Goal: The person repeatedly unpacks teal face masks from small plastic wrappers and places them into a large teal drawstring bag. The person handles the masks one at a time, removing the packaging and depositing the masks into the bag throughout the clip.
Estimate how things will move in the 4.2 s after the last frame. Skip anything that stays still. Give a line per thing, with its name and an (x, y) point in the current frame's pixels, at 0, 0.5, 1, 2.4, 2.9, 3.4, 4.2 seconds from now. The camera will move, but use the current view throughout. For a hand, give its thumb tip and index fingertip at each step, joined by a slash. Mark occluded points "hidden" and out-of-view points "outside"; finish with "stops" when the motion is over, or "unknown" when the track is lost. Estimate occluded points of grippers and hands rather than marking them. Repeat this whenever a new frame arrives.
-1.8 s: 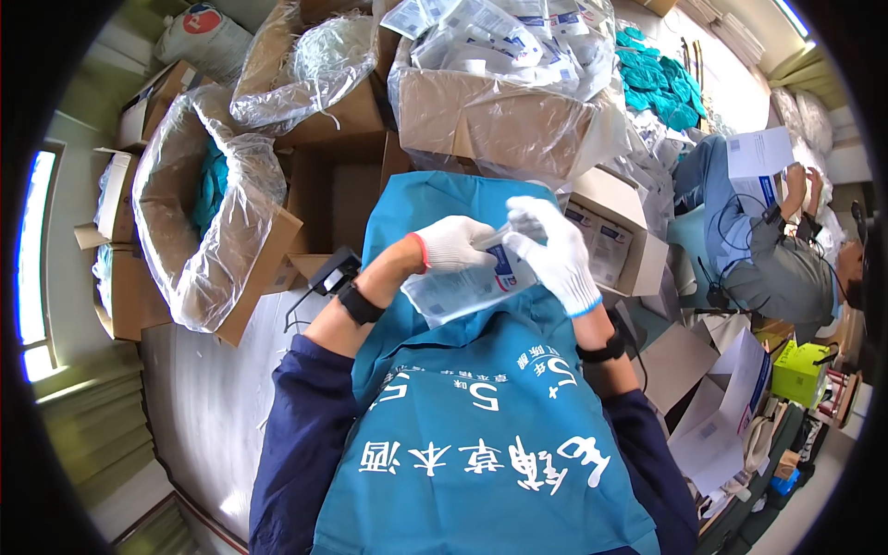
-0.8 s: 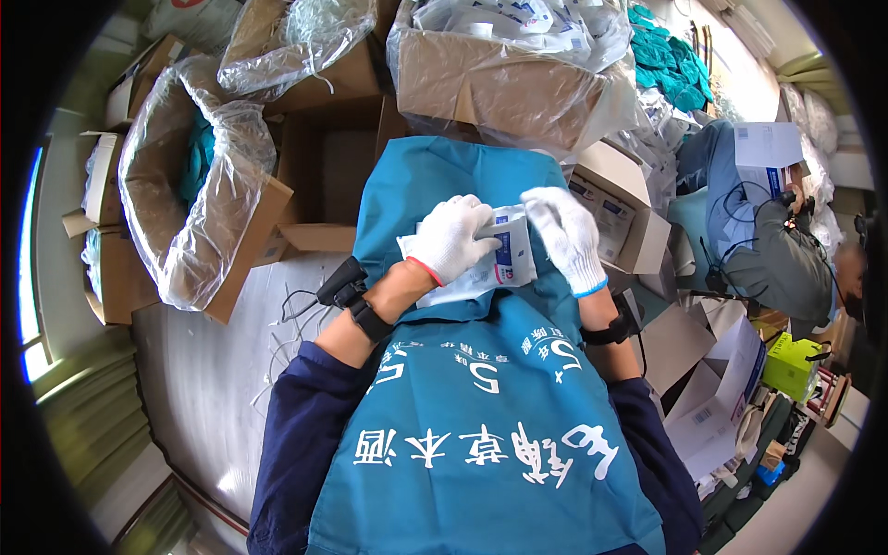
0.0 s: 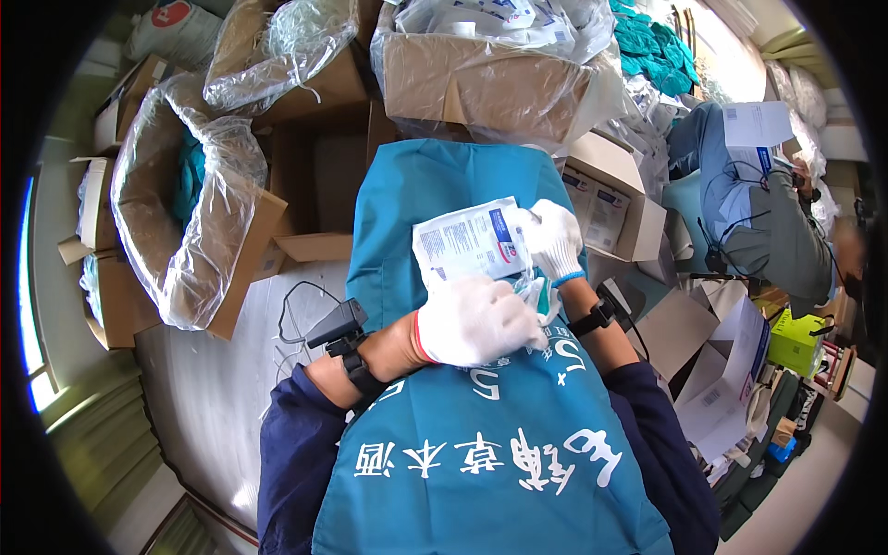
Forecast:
printed plastic mask wrappers: (472, 247) (480, 272) (473, 265) (458, 273) (451, 230) (447, 194) (472, 215)
teal folded face masks: hidden hidden hidden hidden (452, 245) (455, 211) (467, 220)
left hand: (530, 334)/(521, 326) (490, 229)/(489, 212) (488, 234)/(479, 228) (471, 236)/(466, 221) (417, 195)/(425, 189) (376, 180)/(414, 181) (449, 219)/(444, 200)
right hand: (520, 215)/(531, 219) (514, 198)/(509, 195) (506, 213)/(505, 210) (483, 226)/(483, 209) (532, 193)/(523, 189) (495, 228)/(492, 201) (517, 219)/(510, 206)

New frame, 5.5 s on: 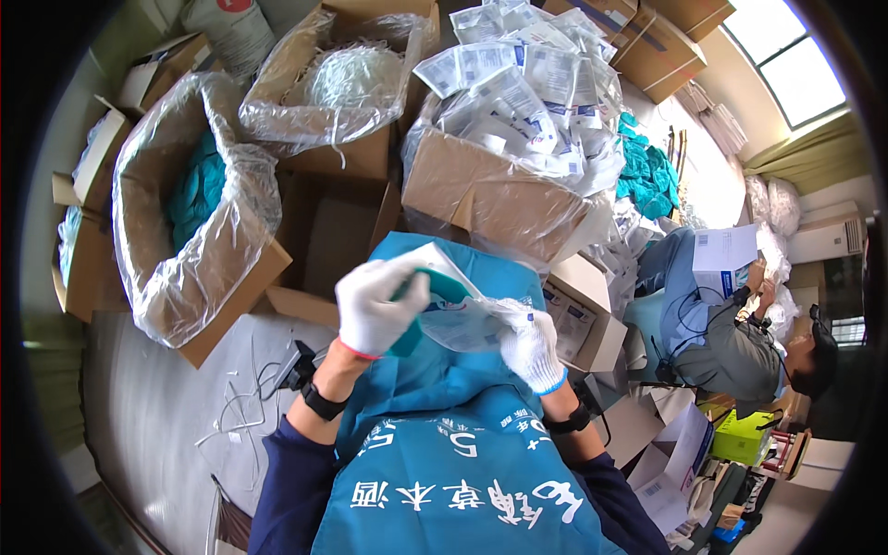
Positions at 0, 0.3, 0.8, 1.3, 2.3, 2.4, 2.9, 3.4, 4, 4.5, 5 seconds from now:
printed plastic mask wrappers: (469, 316) (586, 194) (514, 109) stops
teal folded face masks: (423, 298) (366, 250) (396, 240) (414, 220) (467, 288) (471, 290) (559, 238) (495, 243) (478, 250) (479, 258) (475, 279)
white elastic mask straps: hidden (348, 288) (388, 265) (402, 254) (462, 336) (457, 332) (492, 290) (485, 302) (476, 296) (468, 325) (461, 340)
left hand: (412, 275)/(417, 262) (324, 249)/(330, 237) (372, 242)/(377, 227) (356, 221)/(361, 216) (407, 241)/(437, 233) (413, 239)/(439, 240) (454, 313)/(458, 310) (473, 251)/(462, 225) (438, 239)/(454, 234) (420, 238)/(445, 239) (430, 242)/(430, 237)
right hand: (506, 325)/(491, 306) (604, 234)/(611, 222) (460, 129)/(452, 125) (451, 149)/(449, 151) (509, 296)/(496, 277) (511, 308)/(490, 287) (585, 262)/(580, 252) (532, 257)/(525, 242) (528, 267)/(504, 258) (531, 273)/(519, 266) (538, 263)/(506, 248)

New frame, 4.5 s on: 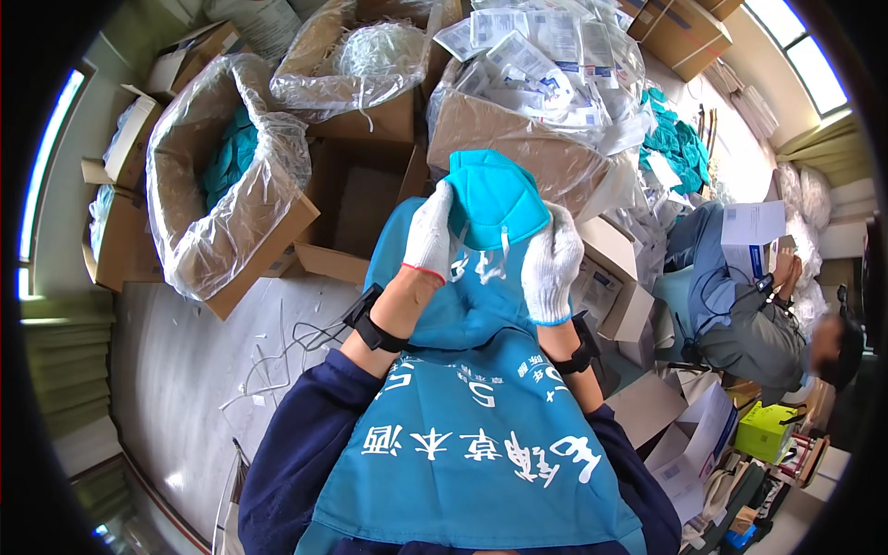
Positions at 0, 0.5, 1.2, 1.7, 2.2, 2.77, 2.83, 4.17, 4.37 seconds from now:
teal folded face masks: (495, 198) (492, 220) (466, 196) (484, 218) (417, 220) (469, 211) (453, 211) (315, 188) (227, 133)
white elastic mask straps: (484, 264) (477, 280) (473, 267) (515, 206) (597, 132) (537, 212) (520, 213) (522, 254) (525, 255)
left hand: (439, 179)/(464, 183) (449, 184)/(451, 183) (445, 186)/(449, 180) (495, 225)/(496, 239) (416, 223)/(434, 256) (429, 201)/(453, 200) (432, 190)/(442, 186) (318, 212)/(319, 220) (248, 166)/(255, 162)
right hand: (545, 211)/(534, 206) (552, 202)/(521, 189) (506, 234)/(492, 253) (520, 179)/(507, 182) (602, 119)/(589, 117) (511, 211)/(507, 207) (497, 208)/(495, 208) (523, 256)/(523, 254) (539, 238)/(526, 242)

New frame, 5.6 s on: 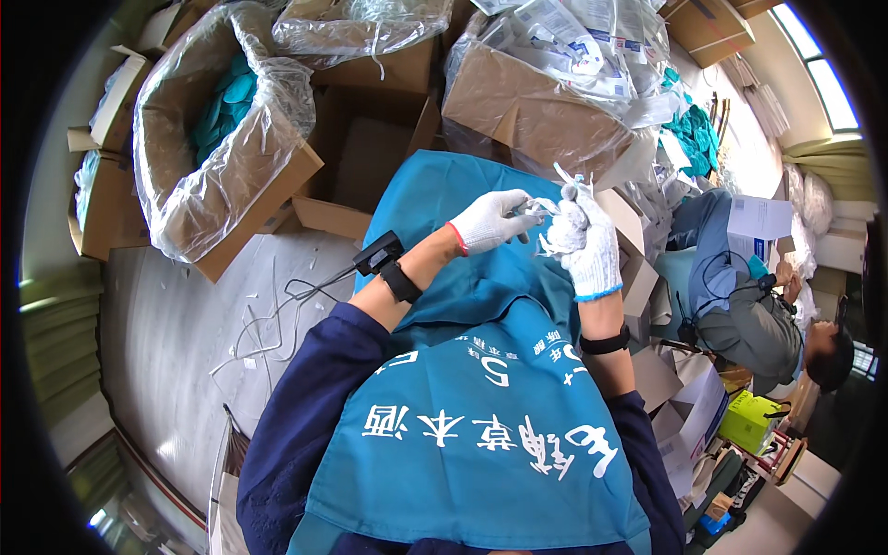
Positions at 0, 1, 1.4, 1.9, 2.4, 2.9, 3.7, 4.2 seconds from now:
white elastic mask straps: (563, 219) (522, 244) (533, 365) (632, 234) (612, 225) (559, 270) (586, 280) (650, 235)
left hand: (538, 220)/(538, 220) (510, 272)/(514, 270) (483, 368)/(472, 360) (478, 211)/(478, 226) (581, 269)/(582, 253) (547, 251)/(545, 251) (512, 311)/(504, 324) (521, 220)/(535, 234)
right hand: (580, 190)/(570, 194) (524, 249)/(528, 255) (524, 373)/(555, 373) (660, 198)/(628, 193) (634, 189)/(601, 184) (549, 278)/(543, 271) (588, 271)/(584, 295) (686, 188)/(682, 201)

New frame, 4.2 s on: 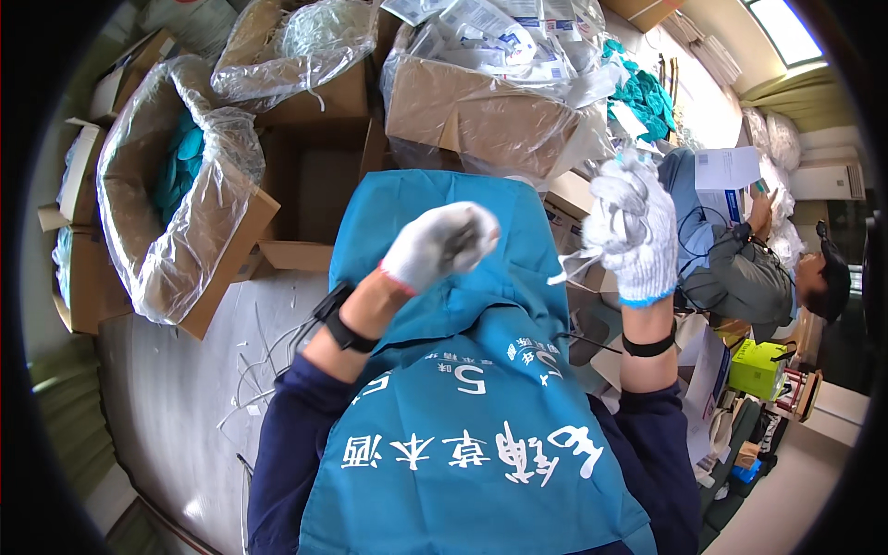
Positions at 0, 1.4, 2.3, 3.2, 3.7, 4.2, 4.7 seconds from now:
white elastic mask straps: (606, 215) (544, 228) (329, 88) hidden hidden hidden hidden
white packets with teal masks: hidden hidden hidden (577, 244) (575, 250) (586, 247) (601, 227)
left hand: (471, 227)/(488, 238) (322, 179)/(300, 167) (338, 102)/(334, 100) (362, 201)/(361, 192) (364, 197)/(367, 187) (366, 198)/(367, 188) (444, 197)/(446, 177)
right hand: (637, 159)/(633, 173) (557, 209)/(551, 223) (542, 252)/(525, 254) (560, 250)/(578, 253) (558, 253)/(578, 259) (580, 254)/(583, 259) (609, 236)/(604, 233)

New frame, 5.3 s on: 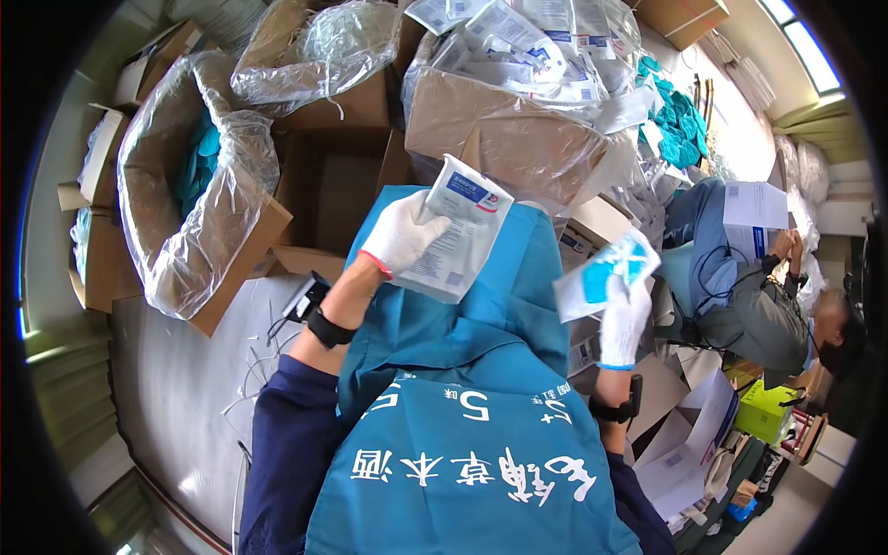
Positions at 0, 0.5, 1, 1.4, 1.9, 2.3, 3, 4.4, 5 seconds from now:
white packets with teal masks: (455, 230) (456, 292) (457, 300) (444, 303) (396, 296) (431, 326) (432, 337) (492, 299) (484, 272)
left hand: (450, 225)/(455, 209) (453, 284)/(475, 266) (473, 283)/(481, 275) (480, 282)/(471, 282) (467, 312)/(464, 306) (439, 293)/(443, 292) (446, 286)/(439, 288) (448, 253)/(447, 255) (399, 212)/(424, 219)
right hand: (611, 274)/(613, 261) (513, 280)/(515, 259) (498, 286)/(506, 282) (490, 275)/(496, 273) (452, 249)/(459, 258) (461, 245)/(451, 252) (452, 274)/(460, 273) (488, 311)/(482, 281) (505, 304)/(507, 291)

